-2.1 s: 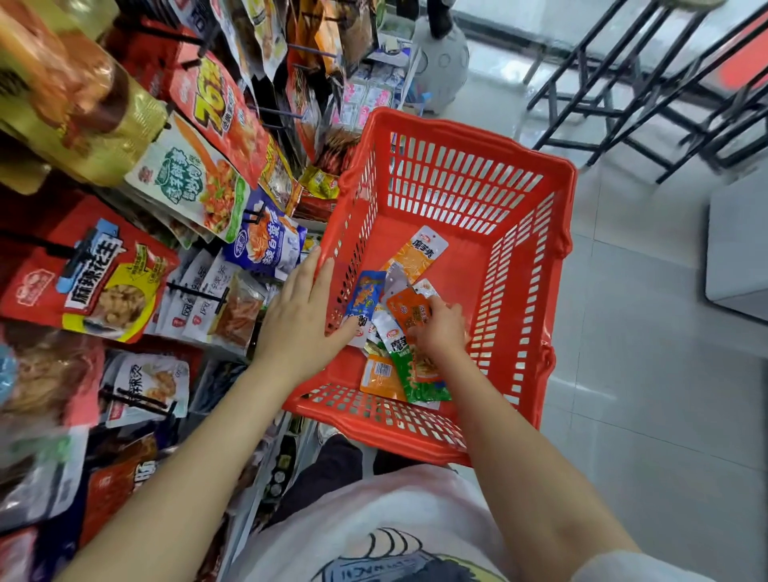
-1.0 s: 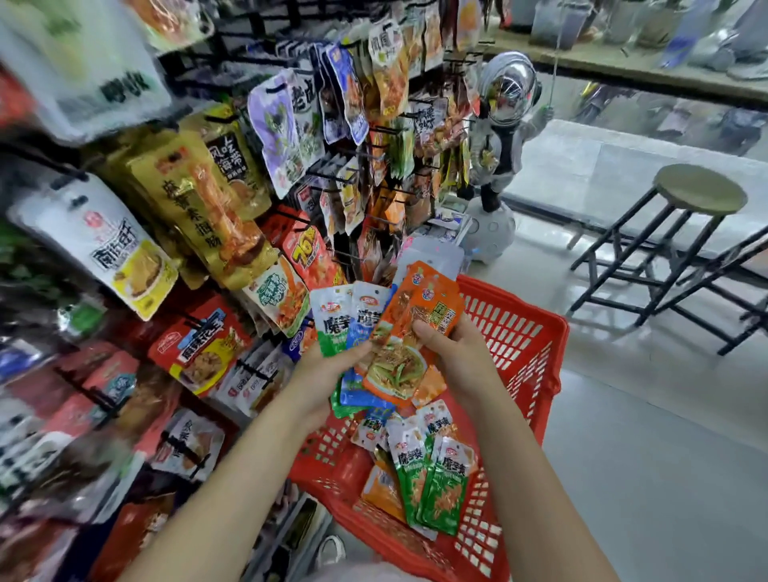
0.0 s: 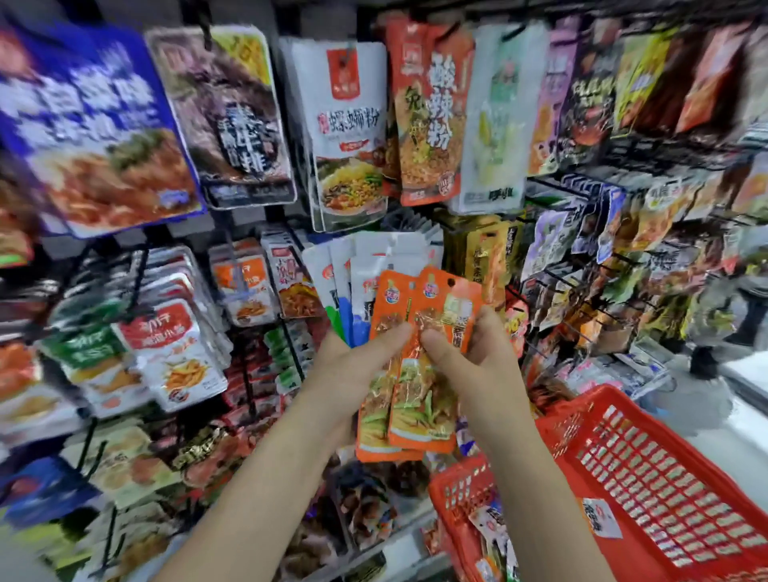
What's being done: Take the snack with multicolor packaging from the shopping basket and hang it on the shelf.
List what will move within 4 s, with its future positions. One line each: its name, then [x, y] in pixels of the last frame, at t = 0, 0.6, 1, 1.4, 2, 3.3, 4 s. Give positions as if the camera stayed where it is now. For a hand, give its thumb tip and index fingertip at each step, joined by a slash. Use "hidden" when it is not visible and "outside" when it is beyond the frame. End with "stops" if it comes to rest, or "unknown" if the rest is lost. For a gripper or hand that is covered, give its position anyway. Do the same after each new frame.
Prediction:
orange snack packet: [434, 360] outside outside outside outside hidden hidden
orange snack packet: [384, 370] outside outside outside outside outside outside
blue and white snack packet: [378, 300] hidden outside outside outside outside outside
green and white snack packet: [326, 294] hidden hidden hidden hidden outside outside
right hand: [426, 338]/[436, 311] outside outside outside outside outside outside

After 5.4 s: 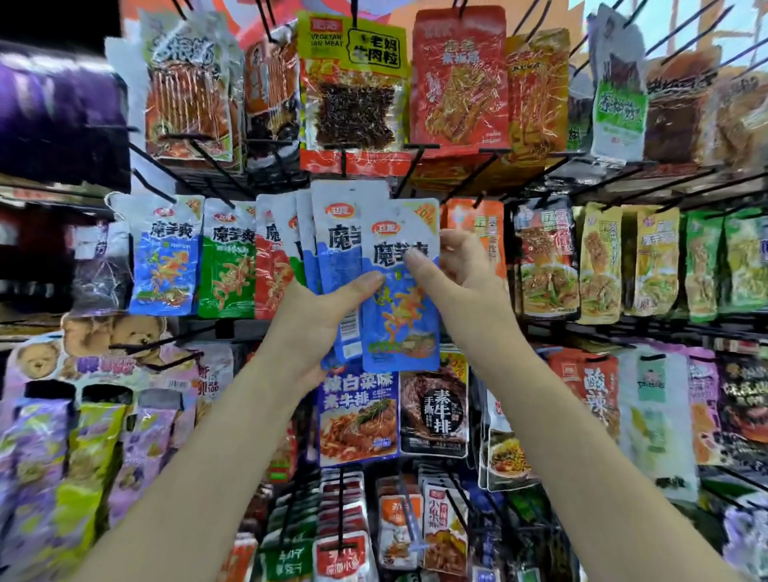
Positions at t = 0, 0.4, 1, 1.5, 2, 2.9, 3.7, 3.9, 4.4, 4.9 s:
blue and white snack packet: [401, 286] [255, 285] [139, 237] [128, 235] [122, 236] [119, 236] [116, 283] [116, 283] hidden hidden
blue and white snack packet: [344, 270] [152, 243] [41, 265] [49, 265] [35, 262] [49, 267] [85, 272] [125, 257] [103, 269] [131, 248]
blue and white snack packet: [307, 252] [100, 233] outside [5, 245] outside [7, 250] [37, 260] [47, 264] [54, 260] [78, 243]
green and white snack packet: [288, 246] [75, 227] outside outside outside outside [5, 253] outside [21, 239] [37, 228]
left hand: [380, 278]/[383, 273] [157, 226]/[184, 238] [27, 249]/[89, 253] [31, 249]/[98, 253] [20, 247]/[83, 249] [52, 255]/[83, 254] [56, 264]/[107, 262] [73, 249]/[91, 264] [88, 250]/[111, 254] [116, 239]/[124, 245]
right hand: [403, 252]/[420, 244] [257, 219]/[265, 239] [124, 158]/[177, 198] [134, 166]/[135, 188] [133, 166]/[146, 201] [136, 180]/[134, 171] [100, 231]/[142, 247] [128, 215]/[146, 220] [108, 218]/[136, 220] [135, 186]/[132, 198]

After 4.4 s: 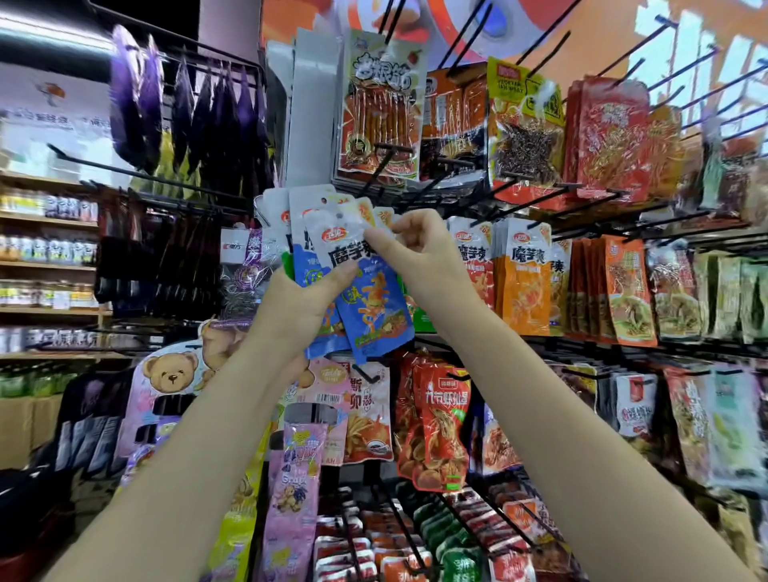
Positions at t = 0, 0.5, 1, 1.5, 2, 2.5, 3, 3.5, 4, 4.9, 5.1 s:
blue and white snack packet: [364, 282] [376, 262] [378, 252] [371, 261] [378, 294] hidden hidden hidden hidden hidden hidden
blue and white snack packet: [312, 270] [315, 252] [317, 242] [303, 267] [323, 288] [379, 255] [374, 251] [353, 266] [375, 271] [432, 283] [432, 283]
green and white snack packet: [283, 246] [279, 233] [280, 227] [264, 246] [269, 271] [310, 262] [311, 259] [277, 295] [368, 294] [459, 259] [451, 269]
left hand: [362, 263]/[360, 266] [364, 253]/[356, 257] [366, 246]/[354, 234] [328, 250]/[326, 255] [335, 276]/[330, 281] [367, 273]/[353, 260] [362, 270]/[353, 253] [293, 262]/[294, 277] [383, 277]/[378, 292] [424, 205]/[427, 224] [420, 217]/[421, 236]
right hand: [366, 231]/[384, 235] [377, 201]/[379, 213] [375, 181]/[370, 193] [367, 237]/[394, 193] [343, 229]/[352, 251] [371, 189]/[378, 207] [374, 174]/[368, 194] [351, 267]/[371, 222] [389, 234]/[388, 261] [439, 193]/[435, 203] [435, 198]/[429, 206]

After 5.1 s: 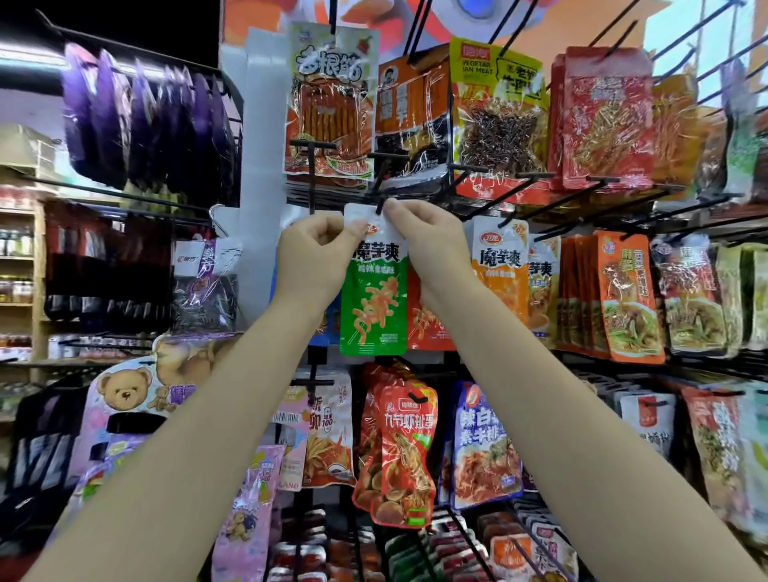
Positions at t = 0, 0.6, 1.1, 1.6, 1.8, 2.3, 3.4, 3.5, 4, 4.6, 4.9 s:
left hand: [364, 219]/[362, 241] [342, 304]/[347, 251] unknown
right hand: [379, 197]/[373, 207] [361, 305]/[364, 235] unknown

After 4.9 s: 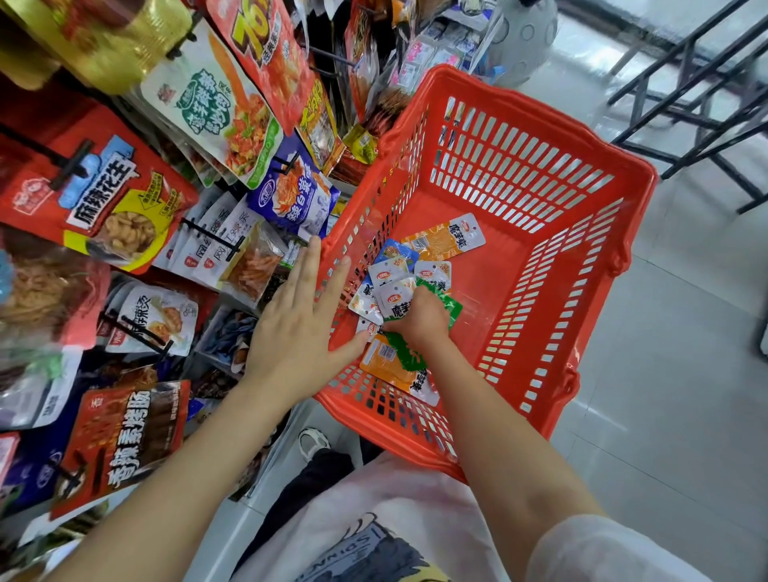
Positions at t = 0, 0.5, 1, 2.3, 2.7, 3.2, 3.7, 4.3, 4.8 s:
bunch of green and blue snack packets: [404, 306] [390, 290] [384, 281] hidden hidden hidden hidden hidden hidden
right hand: [380, 325]/[415, 303] [388, 282]/[416, 279] [374, 273]/[416, 255] unknown

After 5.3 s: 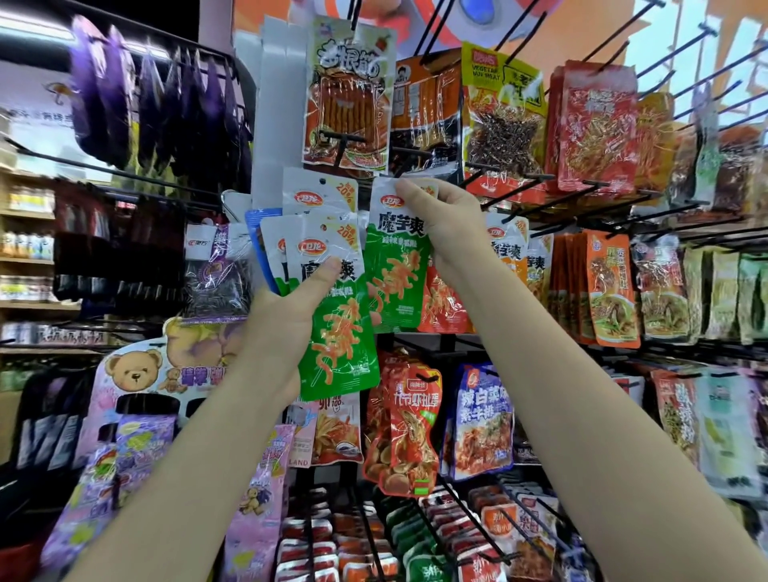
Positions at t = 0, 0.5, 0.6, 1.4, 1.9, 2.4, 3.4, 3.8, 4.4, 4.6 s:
green and white snack packet: [397, 254] [389, 262] [387, 263] [381, 239] hidden hidden hidden hidden hidden hidden
green and white snack packet: [332, 306] [332, 306] [328, 305] [416, 279] [412, 257] [400, 257] [375, 263] stops
green and white snack packet: [275, 258] [274, 256] [270, 258] [330, 304] [333, 306] [335, 308] [360, 304] [389, 286] [410, 254] [405, 255]
bunch of green and blue snack packets: [312, 211] [312, 210] [309, 209] [320, 217] [321, 220] [324, 219] [338, 228] [319, 265] [326, 289] [331, 289]
left hand: [343, 248]/[317, 240] [340, 247]/[314, 237] [341, 246]/[324, 241] [356, 249]/[340, 258] [354, 262]/[357, 279] [358, 266]/[366, 278] [390, 287]/[379, 273] [346, 251]/[337, 271] [354, 249]/[325, 292] [353, 267]/[345, 292]
right hand: [391, 188]/[394, 196] [403, 194]/[395, 201] [408, 200]/[417, 193] [403, 225]/[407, 229] [403, 184]/[408, 211] [389, 183]/[390, 196] [388, 224]/[402, 262] [406, 242]/[409, 249] [398, 185]/[410, 204] [397, 186]/[404, 199]

